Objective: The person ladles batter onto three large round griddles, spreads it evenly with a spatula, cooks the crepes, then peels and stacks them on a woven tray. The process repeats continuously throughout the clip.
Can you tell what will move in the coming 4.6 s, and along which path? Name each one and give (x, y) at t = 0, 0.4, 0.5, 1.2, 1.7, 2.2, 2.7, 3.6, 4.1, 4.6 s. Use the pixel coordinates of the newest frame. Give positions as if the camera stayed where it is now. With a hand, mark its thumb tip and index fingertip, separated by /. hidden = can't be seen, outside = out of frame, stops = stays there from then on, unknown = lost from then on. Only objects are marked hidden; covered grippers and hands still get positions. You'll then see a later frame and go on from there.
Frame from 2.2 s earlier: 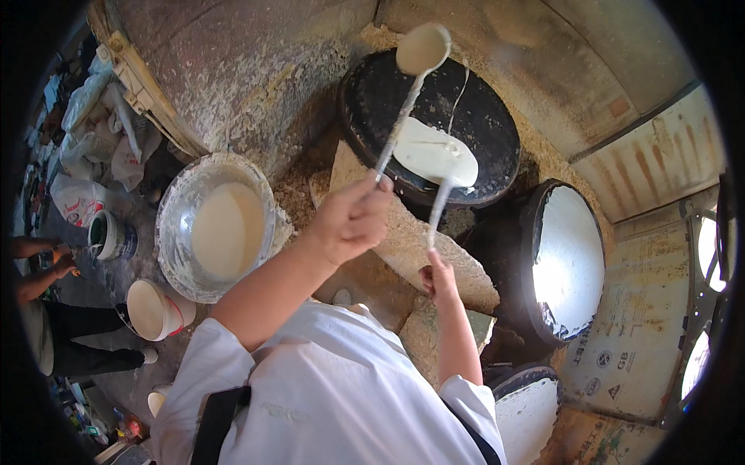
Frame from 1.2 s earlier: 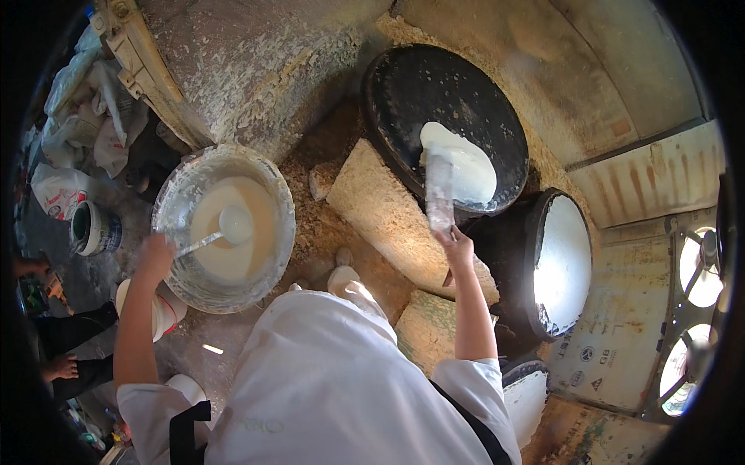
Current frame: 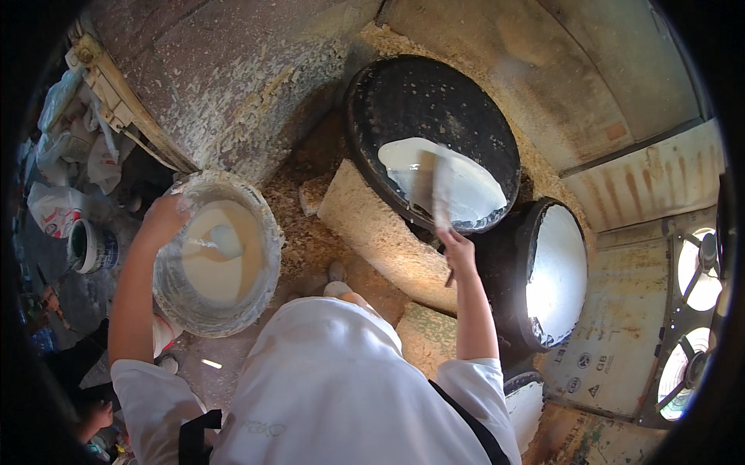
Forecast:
wide batter-coated spreading spatula: (442, 198) (484, 205) (495, 219) (482, 190) (408, 169) (504, 199) (398, 159) (396, 150) (509, 179) (394, 138)
left hand: (189, 214)/(185, 209) (194, 215)/(189, 212) (188, 218)/(185, 216) (190, 213)/(187, 213) (193, 205)/(190, 207) (187, 210)/(185, 212) (193, 205)/(192, 207) (200, 201)/(197, 205) (190, 209)/(189, 211) (193, 203)/(193, 207)
right hand: (442, 232)/(450, 232) (469, 243)/(483, 234) (483, 242)/(486, 249) (469, 226)/(481, 222) (417, 204)/(428, 196) (495, 216)/(499, 234) (411, 201)/(424, 181) (410, 184)/(421, 170) (501, 193)/(504, 208) (408, 173)/(417, 161)

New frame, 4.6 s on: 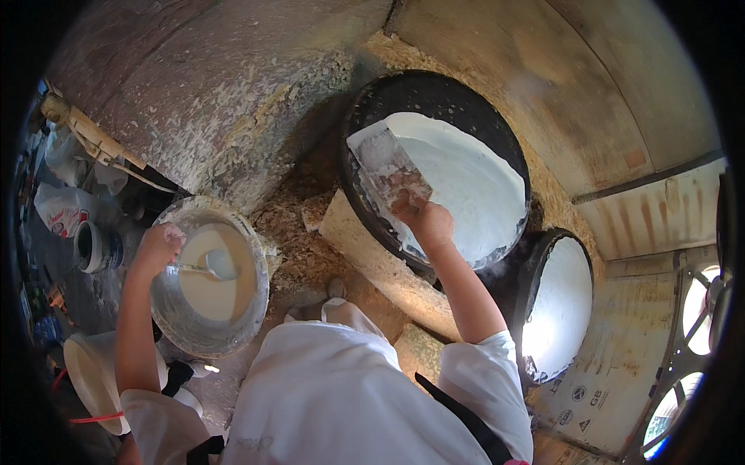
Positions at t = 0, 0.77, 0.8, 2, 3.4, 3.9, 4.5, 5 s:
wide batter-coated spreading spatula: (391, 170) (429, 147) (417, 149) (402, 146) (512, 164) (403, 118) (489, 125) (444, 103)
right hand: (403, 210)/(415, 196) (441, 184)/(445, 189) (428, 186)/(436, 185) (412, 178)/(421, 176) (503, 174)/(506, 186) (415, 152)/(424, 145) (486, 137)/(486, 157) (449, 132)/(466, 136)

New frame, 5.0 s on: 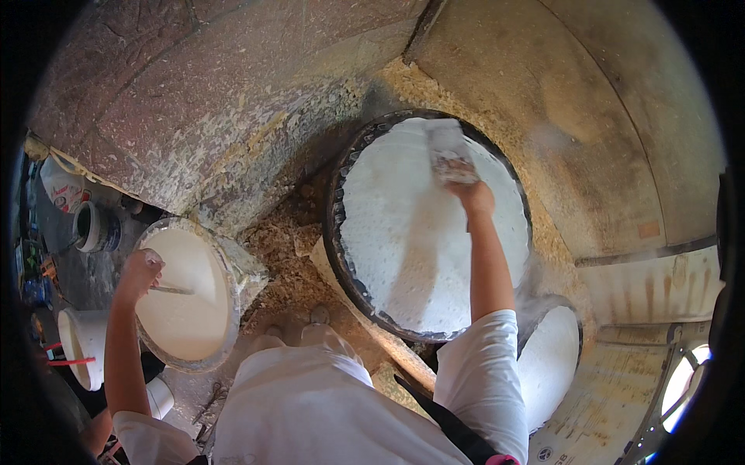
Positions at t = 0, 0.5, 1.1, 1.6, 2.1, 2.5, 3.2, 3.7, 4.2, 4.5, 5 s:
long-handled metal ladle: (176, 291) (172, 296) (170, 299) (157, 310) (171, 353) (171, 353) (148, 354) (147, 364) (147, 328) (141, 317) (141, 317)
wide batter-coated spreading spatula: (451, 153) (533, 232) (342, 137) (233, 325) (290, 342) (233, 333) (244, 376) (181, 368) (169, 336) stops
left hand: (161, 265)/(160, 269) (143, 276)/(143, 280) (142, 285)/(141, 289) (131, 299)/(131, 299) (174, 365)/(176, 370) (175, 383)/(180, 390) (158, 397)/(162, 402) (141, 382)/(144, 391) (129, 328)/(134, 332) (126, 301)/(128, 294) (214, 399)/(224, 401)
right hand: (450, 188)/(469, 193) (523, 247)/(527, 258) (383, 171)/(402, 157) (283, 336)/(281, 315) (321, 382)/(333, 366) (255, 381)/(267, 359) (264, 418)/(269, 401) (185, 397)/(183, 401) (156, 375)/(167, 365) (216, 421)/(226, 414) outside

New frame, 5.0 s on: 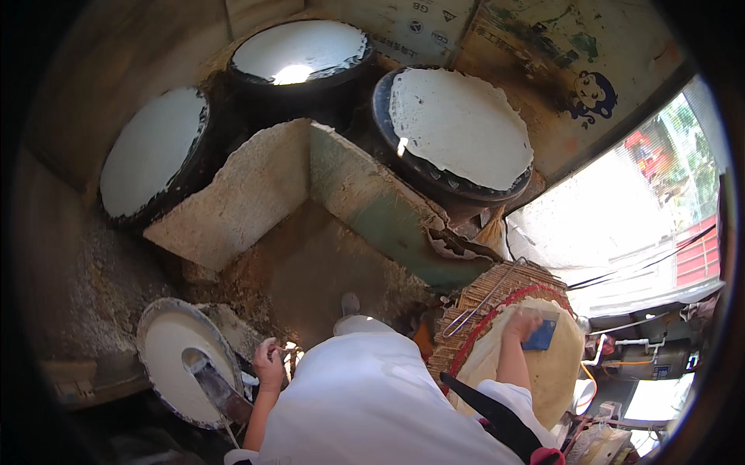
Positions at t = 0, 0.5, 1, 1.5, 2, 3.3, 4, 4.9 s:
blue scraper: (539, 335) (530, 337) (522, 279) (421, 179) (354, 95) (532, 184) (513, 210) (456, 205)
left hand: (273, 354)/(272, 342) (271, 323)/(273, 319) (280, 277)/(282, 278) (253, 277)/(256, 276) (246, 264)/(247, 263) (289, 235)/(292, 236) (354, 183)/(355, 172) (443, 143)/(445, 140)
right hand: (521, 306)/(536, 312) (530, 332)/(535, 357) (524, 292)/(527, 287) (422, 202)/(419, 181) (366, 121)/(367, 110) (532, 187)/(533, 191) (516, 208)/(525, 207) (466, 215)/(467, 216)

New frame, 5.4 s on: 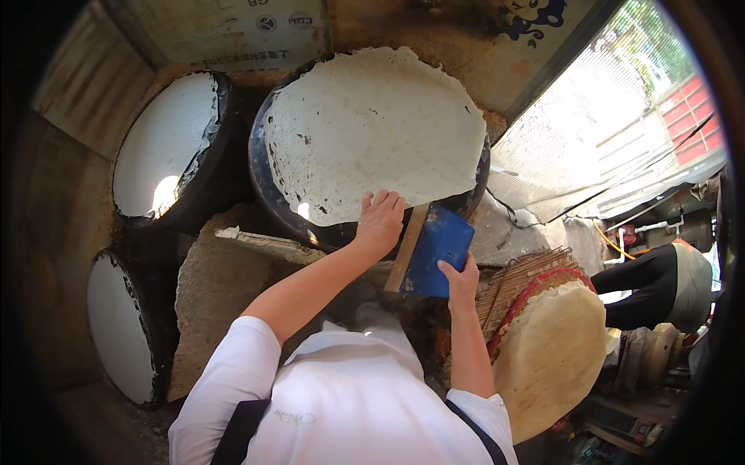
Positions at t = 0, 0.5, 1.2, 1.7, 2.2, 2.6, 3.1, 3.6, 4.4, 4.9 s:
blue scraper: (431, 251) (407, 234) (403, 173) (397, 142) (392, 115) (383, 176) (364, 303) (270, 288) (602, 419) (529, 429)
large thin round crepe: (372, 134) (376, 114) (377, 107) (370, 110) (395, 56) (374, 82) (361, 174) (358, 239) (573, 317) (541, 362)
left hand: (396, 224)/(399, 207) (395, 161)/(393, 160) (401, 151)/(401, 151) (419, 158)/(419, 155) (372, 36)/(368, 34) (399, 114)/(399, 115) (338, 274)/(338, 273) (207, 311)/(207, 305) (446, 305)/(453, 302) (493, 321)/(495, 318)
right hand: (443, 262)/(451, 250) (415, 256)/(407, 235) (416, 180)/(402, 165) (451, 167)/(443, 149) (421, 118)/(403, 104) (414, 138)/(411, 119) (391, 305)/(381, 293) (308, 325)/(315, 315) (600, 435)/(605, 422) (533, 436)/(531, 430)

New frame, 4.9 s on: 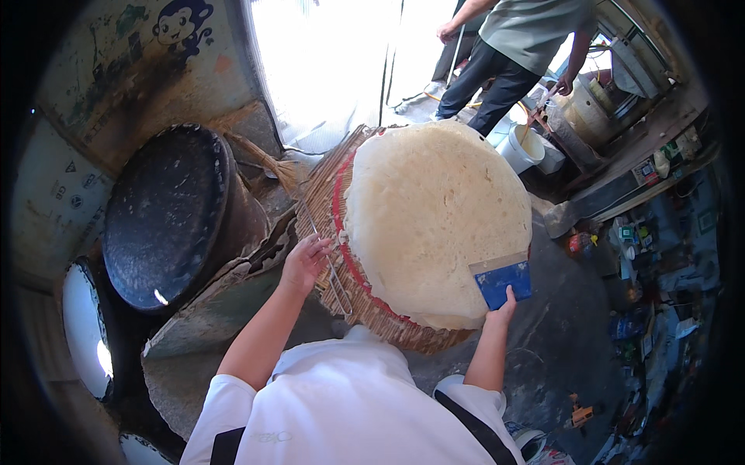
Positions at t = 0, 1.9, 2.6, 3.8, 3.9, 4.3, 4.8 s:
left hand: (307, 241)/(316, 236) outside outside outside outside outside outside
right hand: (512, 283)/(508, 280) (403, 446)/(403, 448) (352, 450)/(336, 448) (313, 454)/(304, 458) (303, 450)/(295, 454) (269, 436)/(261, 439) (295, 442)/(284, 439)

